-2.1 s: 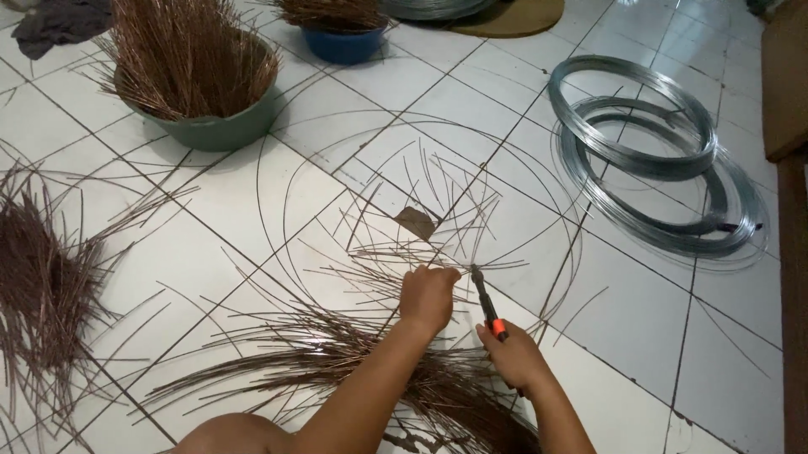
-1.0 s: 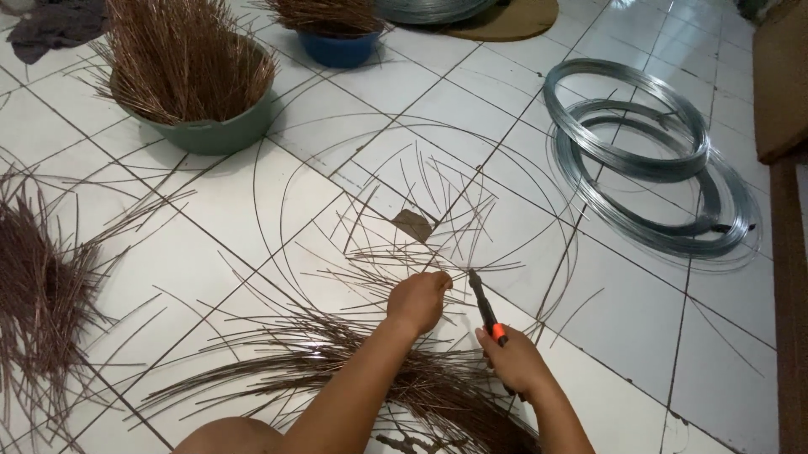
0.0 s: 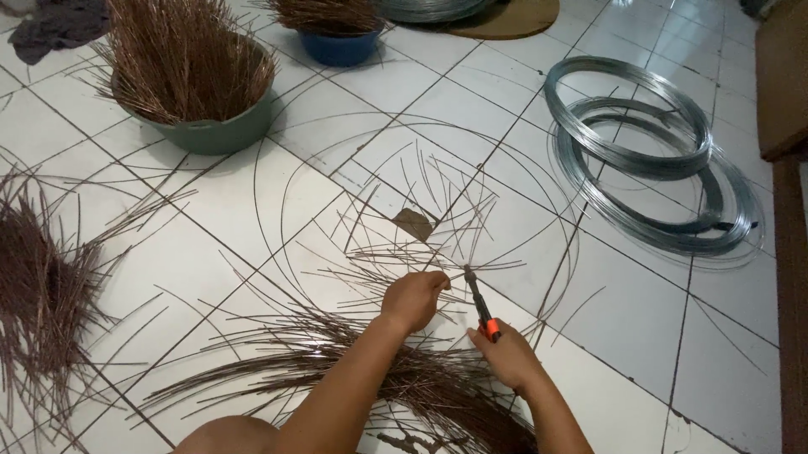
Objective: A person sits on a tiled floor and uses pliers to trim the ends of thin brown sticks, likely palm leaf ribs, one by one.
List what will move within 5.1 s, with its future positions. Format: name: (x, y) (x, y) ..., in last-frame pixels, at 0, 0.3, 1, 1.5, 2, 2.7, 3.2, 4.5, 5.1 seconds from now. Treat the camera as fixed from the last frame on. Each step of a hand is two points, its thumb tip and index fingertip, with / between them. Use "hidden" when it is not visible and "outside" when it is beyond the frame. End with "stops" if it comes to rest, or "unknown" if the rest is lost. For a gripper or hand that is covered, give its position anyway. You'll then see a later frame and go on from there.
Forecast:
black and orange pliers: (484, 311) (471, 312) (465, 329) (478, 327) (538, 300) (537, 298) (539, 304) (511, 318) (470, 324)
left hand: (441, 285)/(444, 289) (445, 262)/(452, 255) (454, 277)/(460, 278) (471, 267)/(483, 270) (464, 268)/(474, 270) (492, 266)/(516, 249) (498, 271)/(509, 259) (396, 320)/(404, 315) (416, 311)/(431, 288)
right hand: (472, 331)/(478, 346) (460, 333)/(472, 349) (464, 345)/(471, 349) (480, 339)/(484, 350) (525, 312)/(521, 321) (526, 310)/(519, 327) (529, 318)/(523, 330) (502, 335)/(511, 356) (463, 344)/(472, 358)

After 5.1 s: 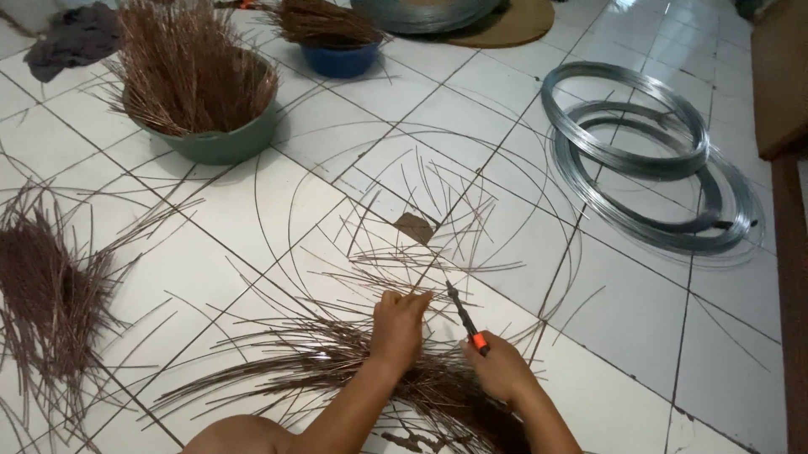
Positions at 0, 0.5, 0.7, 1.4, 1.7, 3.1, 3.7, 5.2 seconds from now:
left hand: (417, 313)/(431, 291) (409, 315)/(421, 302) (414, 314)/(424, 307) (417, 303)/(427, 295) (409, 302)/(428, 294) (422, 305)/(431, 298) (430, 271)/(435, 265) (466, 260)/(469, 263)
right hand: (463, 344)/(472, 359) (470, 347)/(477, 364) (468, 346)/(479, 364) (456, 347)/(466, 369) (459, 343)/(465, 363) (457, 344)/(463, 365) (455, 343)/(468, 352) (481, 355)/(486, 351)

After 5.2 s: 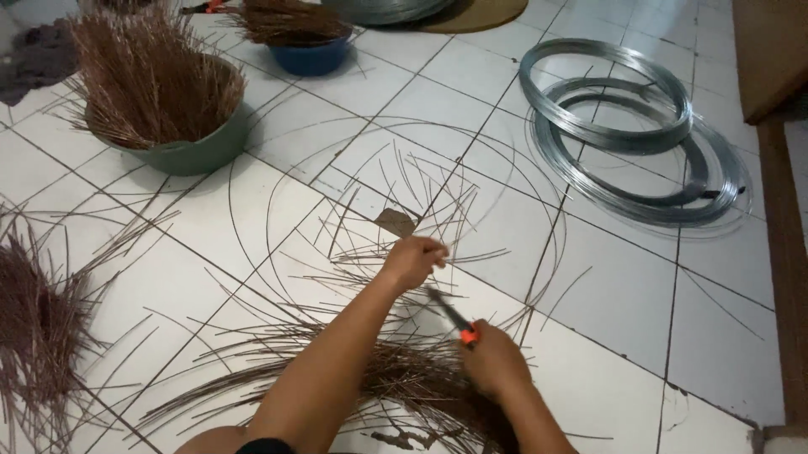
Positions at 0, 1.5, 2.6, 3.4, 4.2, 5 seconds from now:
black and orange pliers: (457, 322) (461, 317) (455, 322) (444, 330) (444, 335) (490, 313)
left hand: (441, 253)/(446, 255) (412, 296)/(417, 303) (414, 300)/(415, 302) (450, 264)/(457, 262) (442, 271)/(452, 273) (399, 312)/(406, 311)
right hand: (463, 348)/(469, 344) (454, 334)/(464, 354) (444, 341)/(454, 360) (432, 346)/(447, 356) (454, 358)/(459, 344) (481, 331)/(483, 342)

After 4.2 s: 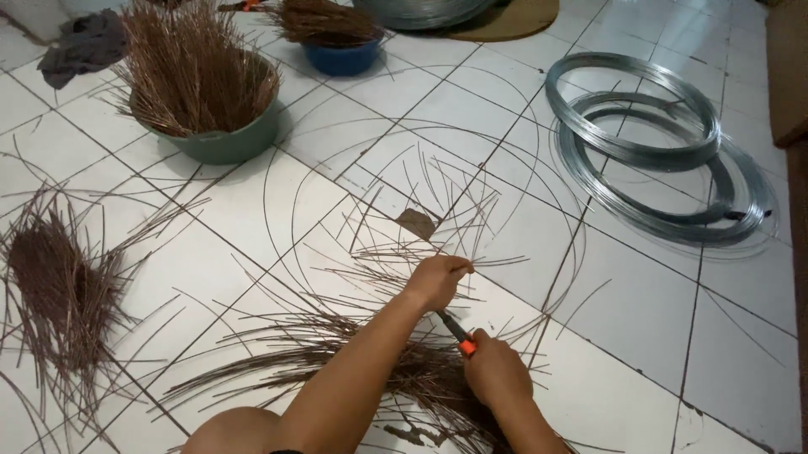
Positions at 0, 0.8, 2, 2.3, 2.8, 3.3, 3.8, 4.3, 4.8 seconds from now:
black and orange pliers: (460, 335) (506, 317) (502, 317) (497, 316) (500, 309) (499, 309) (491, 314) (485, 322) (463, 326)
left hand: (461, 271)/(470, 275) (417, 310)/(423, 309) (404, 323)/(405, 317) (419, 291)/(426, 300) (447, 296)/(452, 309) (456, 289)/(464, 301) (449, 290)/(454, 305) (442, 298)/(444, 313) (439, 257)/(441, 256)
right hand: (468, 358)/(473, 345) (496, 333)/(498, 344) (492, 334)/(495, 349) (488, 329)/(493, 353) (490, 323)/(491, 341) (490, 322)/(491, 342) (482, 329)/(485, 348) (475, 339)/(486, 362) (453, 349)/(467, 363)

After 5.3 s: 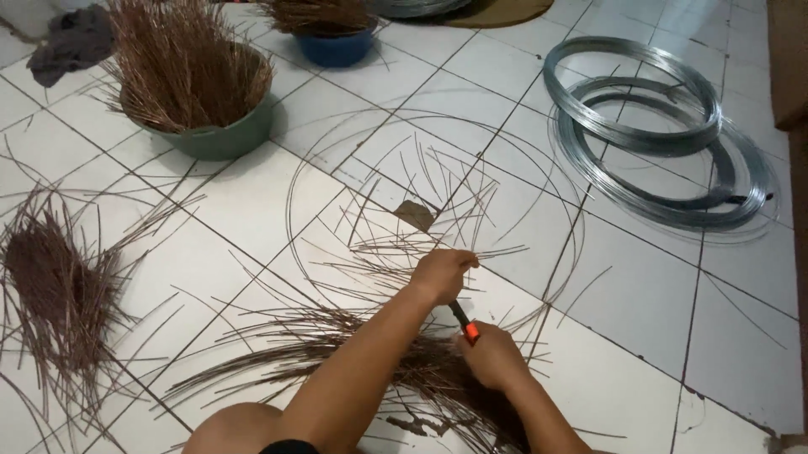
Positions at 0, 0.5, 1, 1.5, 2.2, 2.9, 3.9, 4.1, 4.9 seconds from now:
black and orange pliers: (463, 320) (496, 313) (519, 305) (510, 303) (498, 295) (497, 294) (486, 312) (477, 310) (458, 322)
left hand: (465, 265)/(474, 270) (430, 280)/(436, 283) (395, 309)/(407, 310) (395, 317)/(403, 312) (427, 276)/(434, 285) (462, 270)/(471, 278) (445, 285)/(445, 298) (439, 284)/(440, 296) (466, 259)/(472, 264)
right hand: (457, 338)/(468, 354) (493, 337)/(500, 333) (510, 319)/(512, 337) (500, 319)/(506, 338) (491, 311)/(493, 331) (485, 307)/(490, 329) (478, 330)/(486, 350) (465, 330)/(477, 345) (450, 340)/(462, 350)

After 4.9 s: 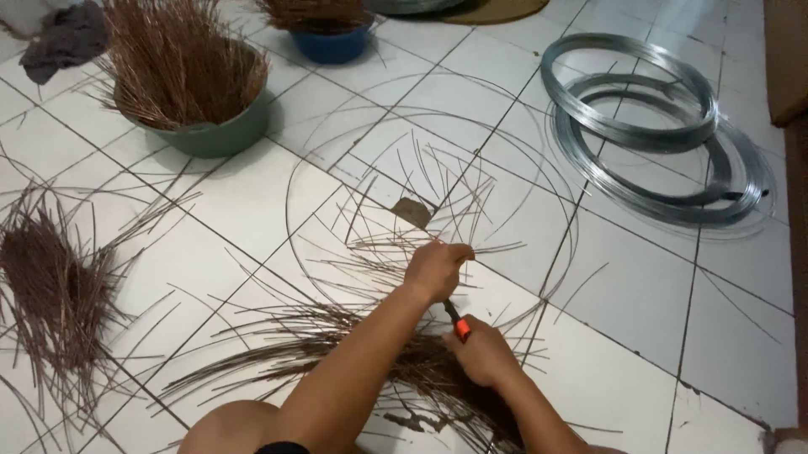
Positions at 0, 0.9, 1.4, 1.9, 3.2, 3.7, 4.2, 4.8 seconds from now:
black and orange pliers: (456, 318) (488, 309) (526, 300) (510, 301) (493, 296) (490, 296) (485, 306) (469, 301)
left hand: (464, 256)/(469, 260) (441, 276)/(452, 275) (410, 299)/(423, 295) (400, 321)/(406, 318) (452, 276)/(461, 285) (453, 274)/(463, 284) (444, 282)/(450, 299) (432, 250)/(433, 259)
right hand: (448, 336)/(460, 346) (485, 330)/(494, 333) (515, 314)/(517, 326) (501, 317)/(506, 337) (482, 312)/(490, 333) (481, 314)/(487, 331) (478, 326)/(485, 340) (459, 322)/(471, 338)

